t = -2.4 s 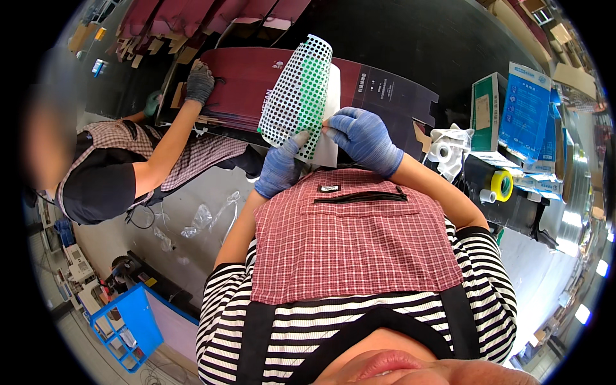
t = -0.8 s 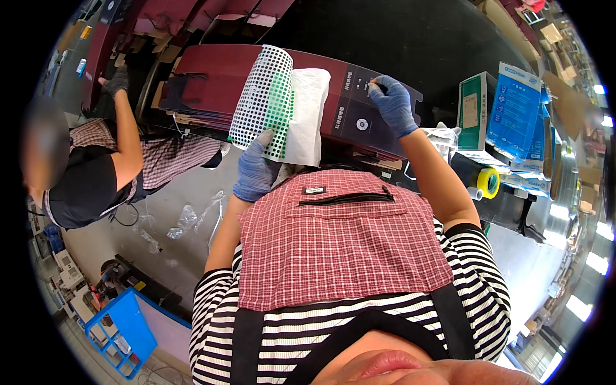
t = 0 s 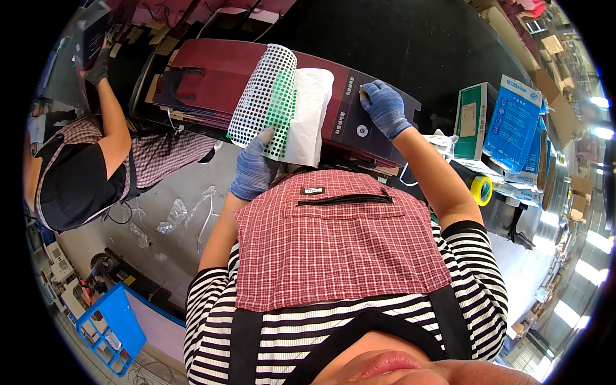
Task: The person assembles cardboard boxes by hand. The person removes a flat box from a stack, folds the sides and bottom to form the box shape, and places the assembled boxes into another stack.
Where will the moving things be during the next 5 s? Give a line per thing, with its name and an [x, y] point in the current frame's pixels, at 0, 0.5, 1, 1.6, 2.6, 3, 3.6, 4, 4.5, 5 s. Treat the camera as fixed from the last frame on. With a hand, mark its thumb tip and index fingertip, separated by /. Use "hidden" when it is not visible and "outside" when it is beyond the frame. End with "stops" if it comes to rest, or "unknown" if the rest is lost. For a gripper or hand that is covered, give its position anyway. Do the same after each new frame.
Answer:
sheet of green dot stickers: [281, 108] [281, 107] [281, 109] [280, 106] [274, 107] [221, 100] [172, 96] [204, 80] [210, 56] [196, 81]
maroon and navy cardboard box: [327, 96] [327, 96] [327, 96] [327, 96] [333, 99] [304, 96] hidden hidden hidden hidden
left hand: [267, 129]/[277, 123] [269, 130]/[279, 121] [268, 129]/[278, 122] [269, 130]/[278, 121] [263, 131]/[268, 121] [197, 137]/[207, 116] [145, 162]/[164, 128] [206, 111]/[208, 98] [206, 86]/[213, 74] [193, 112]/[203, 96]
right hand: [363, 93]/[364, 89] [368, 96]/[366, 90] [363, 91]/[366, 88] [368, 102]/[364, 99] [372, 107]/[386, 80] [385, 103]/[384, 94] [356, 155]/[352, 126] [364, 100]/[362, 84] [244, 57]/[241, 47] [220, 93]/[221, 81]

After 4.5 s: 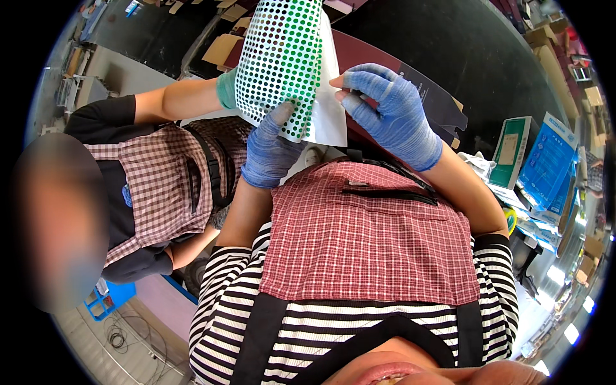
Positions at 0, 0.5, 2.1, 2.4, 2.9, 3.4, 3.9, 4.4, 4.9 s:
sheet of green dot stickers: [289, 69] [272, 101] [313, 144] [300, 132] [249, 132] [196, 142] [198, 132] [229, 124] [229, 124]
maroon and navy cardboard box: [354, 60] [354, 60] [354, 60] [354, 60] [354, 60] [354, 60] [354, 60] [356, 104] [351, 82]
left hand: [290, 111]/[294, 95] [276, 141]/[285, 121] [272, 181]/[300, 157] [248, 190]/[279, 150] [237, 183]/[273, 145] [220, 187]/[263, 143] [217, 193]/[241, 150] [232, 183]/[251, 159] [235, 194]/[255, 171]
right hand: [341, 97]/[338, 82] [311, 130]/[311, 114] [406, 116]/[398, 113] [421, 107]/[419, 106] [410, 108]/[413, 103] [410, 115]/[411, 109] [419, 116]/[410, 104] [429, 117]/[432, 102] [424, 100]/[429, 87]

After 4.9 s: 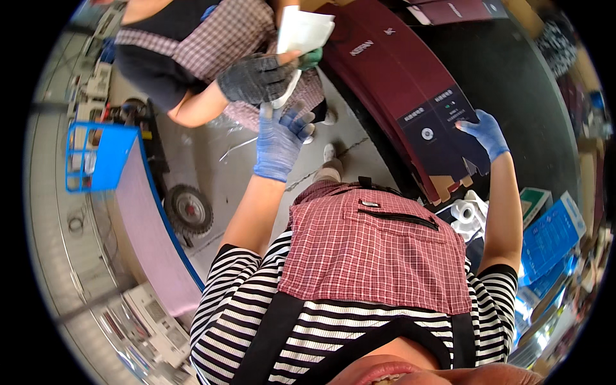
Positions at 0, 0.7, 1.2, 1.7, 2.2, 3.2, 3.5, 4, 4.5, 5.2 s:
maroon and navy cardboard box: [404, 82] [531, 99] [573, 171] [107, 101] [126, 96] [162, 3] outside outside outside outside
left hand: [260, 101]/[288, 97] [322, 143]/[316, 88] [269, 177]/[275, 159] [108, 181]/[121, 148] [115, 127]/[124, 113] outside outside outside outside outside
right hand: [459, 123]/[466, 118] [539, 182]/[535, 176] [549, 206]/[549, 160] [140, 147]/[150, 125] [159, 79]/[170, 66] [215, 11]/[207, 3] outside outside outside outside

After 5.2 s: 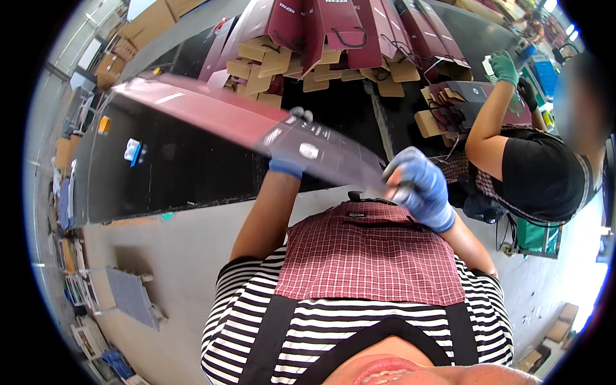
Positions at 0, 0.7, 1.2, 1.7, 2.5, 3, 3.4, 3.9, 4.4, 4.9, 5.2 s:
maroon and navy cardboard box: [255, 127] [320, 119] [298, 35] [308, 31] [350, 31] [343, 46] [334, 53] [291, 39] [309, 33] [299, 26] [297, 26]
left hand: [285, 119]/[301, 113] [305, 128]/[296, 94] [250, 19]/[254, 7] [277, 21]/[273, 4] [324, 82]/[302, 22] [338, 110]/[306, 48] [282, 70]/[307, 16] [275, 31]/outside [305, 77]/[271, 10] [304, 93]/[268, 8] [304, 91]/[267, 4]
right hand: [389, 194]/[396, 182] [385, 107]/[385, 107] [432, 32]/[429, 24] outside [413, 24]/outside [359, 45]/[359, 15] [365, 48]/[352, 26] [334, 15]/outside [321, 18]/outside [313, 24]/outside [311, 44]/[329, 8]

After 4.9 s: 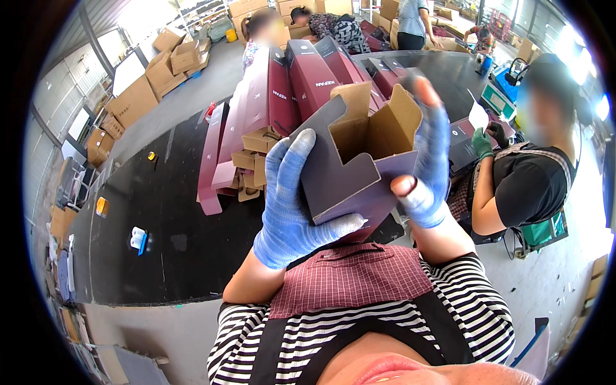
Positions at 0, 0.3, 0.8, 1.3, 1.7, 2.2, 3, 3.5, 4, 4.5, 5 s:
maroon and navy cardboard box: [358, 168] [355, 167] [356, 164] [356, 167] [365, 176] [370, 182] [384, 186] [395, 189] [390, 190] [394, 191] [397, 192]
left hand: [358, 221]/[309, 136] [360, 221]/[312, 134] [357, 230]/[319, 146] [355, 236]/[312, 116] [354, 235]/[361, 167] [353, 245]/[357, 188] [391, 243]/[361, 136] [403, 243]/[389, 162] [400, 242]/[393, 178] [381, 228]/[370, 164] [403, 243]/[401, 177]
right hand: [394, 189]/[414, 84] [384, 200]/[392, 154] [391, 186]/[412, 78] [390, 167]/[385, 89] [386, 173]/[379, 95] [407, 171]/[375, 97] [402, 159]/[399, 144] [413, 166]/[411, 146] [409, 169]/[410, 150] [386, 152]/[384, 138] [410, 160]/[398, 116]

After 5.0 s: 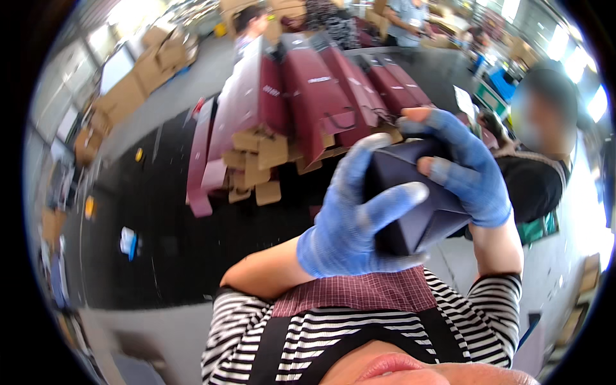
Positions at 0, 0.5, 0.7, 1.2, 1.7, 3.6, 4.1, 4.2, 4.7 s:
maroon and navy cardboard box: [414, 197] [389, 185] [378, 168] [327, 77] [283, 71] [290, 82] [303, 74] [299, 76] [311, 61]
stack of assembled maroon boxes: [284, 111] [284, 111] [284, 111] [284, 111] [284, 111] [233, 101] [240, 119] [235, 123] [237, 124]
left hand: [415, 249]/[423, 183] [365, 242]/[333, 164] [351, 246]/[329, 183] [316, 156]/[281, 109] [278, 89]/[267, 81] [227, 156]/[224, 145] [231, 149]/[226, 137] [230, 149]/[225, 137] [248, 125]/[243, 123]
right hand: [429, 164]/[413, 116] [389, 247]/[378, 205] [379, 228]/[375, 188] [413, 143]/[409, 117] [385, 192]/[379, 186] [364, 128]/[362, 121] [349, 153]/[363, 149] [306, 186]/[319, 176] [266, 267]/[269, 256]

